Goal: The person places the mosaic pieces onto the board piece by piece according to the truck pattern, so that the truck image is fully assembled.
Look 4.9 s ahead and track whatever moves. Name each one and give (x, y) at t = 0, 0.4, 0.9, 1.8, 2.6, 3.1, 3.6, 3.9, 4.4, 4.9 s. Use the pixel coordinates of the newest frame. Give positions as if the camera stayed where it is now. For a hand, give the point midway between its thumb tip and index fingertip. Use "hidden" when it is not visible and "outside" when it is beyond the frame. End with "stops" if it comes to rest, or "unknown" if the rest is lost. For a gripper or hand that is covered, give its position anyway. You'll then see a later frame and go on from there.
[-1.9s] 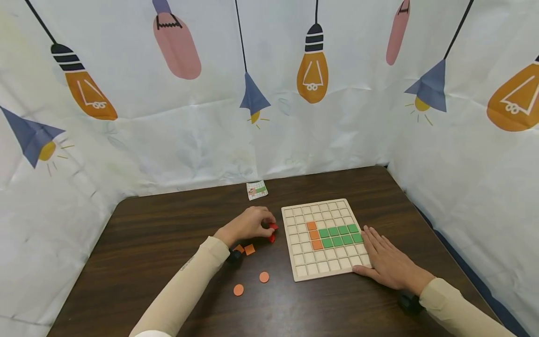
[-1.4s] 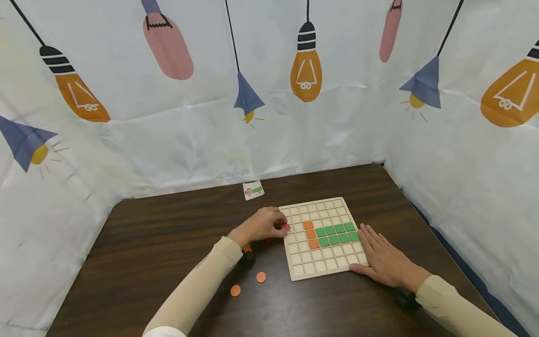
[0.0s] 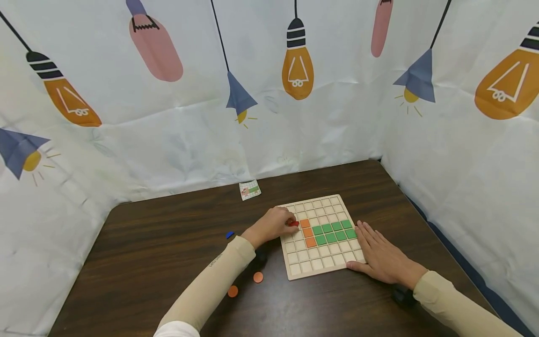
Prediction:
red quarter-circle tile: (263, 239) (263, 239) (263, 239) (263, 239) (264, 239) (268, 236) (278, 236) (284, 235) stops
left hand: (290, 229) (290, 230) (287, 228) (258, 234) (257, 241) (262, 241) (272, 240) (278, 240) stops

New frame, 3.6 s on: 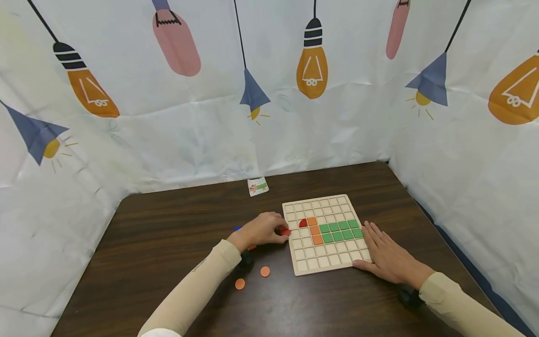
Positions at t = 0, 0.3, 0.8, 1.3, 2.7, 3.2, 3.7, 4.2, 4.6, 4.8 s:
left hand: (280, 236) (286, 236) (289, 237) (288, 237) (289, 237) (281, 233) (261, 233) (250, 237) (237, 232) (233, 231)

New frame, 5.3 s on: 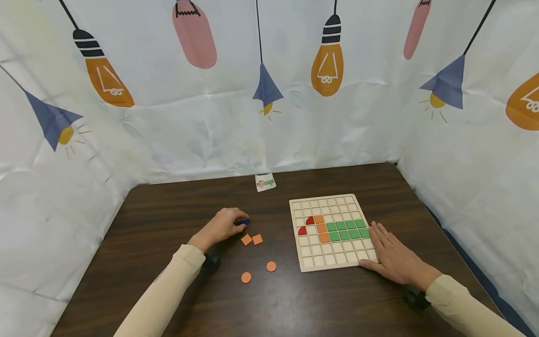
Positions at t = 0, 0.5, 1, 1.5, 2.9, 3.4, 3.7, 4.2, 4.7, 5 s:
blue semicircle tile: (245, 222) (250, 220) (269, 220) (286, 221) (314, 228) stops
left hand: (238, 225) (244, 223) (263, 223) (281, 224) (310, 232) (310, 231) (306, 230) (279, 227) (255, 232) (244, 235)

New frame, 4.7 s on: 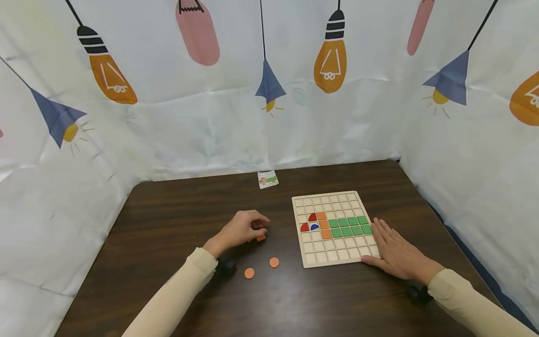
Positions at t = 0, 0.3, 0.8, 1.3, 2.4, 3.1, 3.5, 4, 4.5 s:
orange square tile: hidden hidden (249, 235) (249, 234) (274, 228) (299, 230) (312, 234) (317, 234) (317, 234)
left hand: (259, 228) (248, 232) (244, 239) (243, 237) (268, 231) (294, 233) (308, 237) stops

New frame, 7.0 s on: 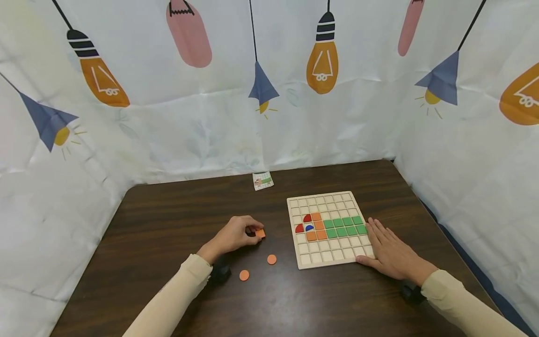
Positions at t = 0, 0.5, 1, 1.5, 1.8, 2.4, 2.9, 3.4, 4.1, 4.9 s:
orange square tile: (260, 233) (278, 232) (292, 235) (299, 237) stops
left hand: (254, 236) (271, 234) (286, 237) (295, 240) (296, 240) (297, 240) (297, 239) (288, 237) (269, 252) (268, 260)

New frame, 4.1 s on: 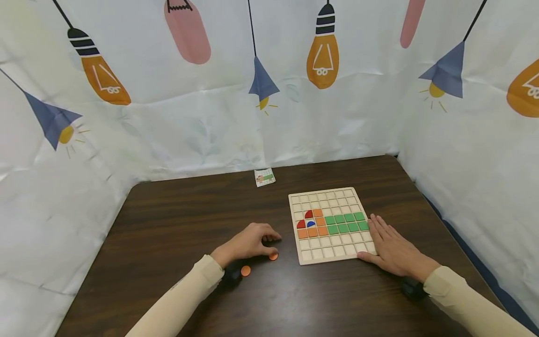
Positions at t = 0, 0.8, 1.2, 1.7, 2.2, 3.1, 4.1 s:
orange round tile: (274, 256) (274, 253) (282, 247) (298, 239) (307, 236) (313, 240) (315, 242)
left hand: (271, 248) (270, 257) (279, 250) (294, 241) (304, 239) (311, 243) (311, 245)

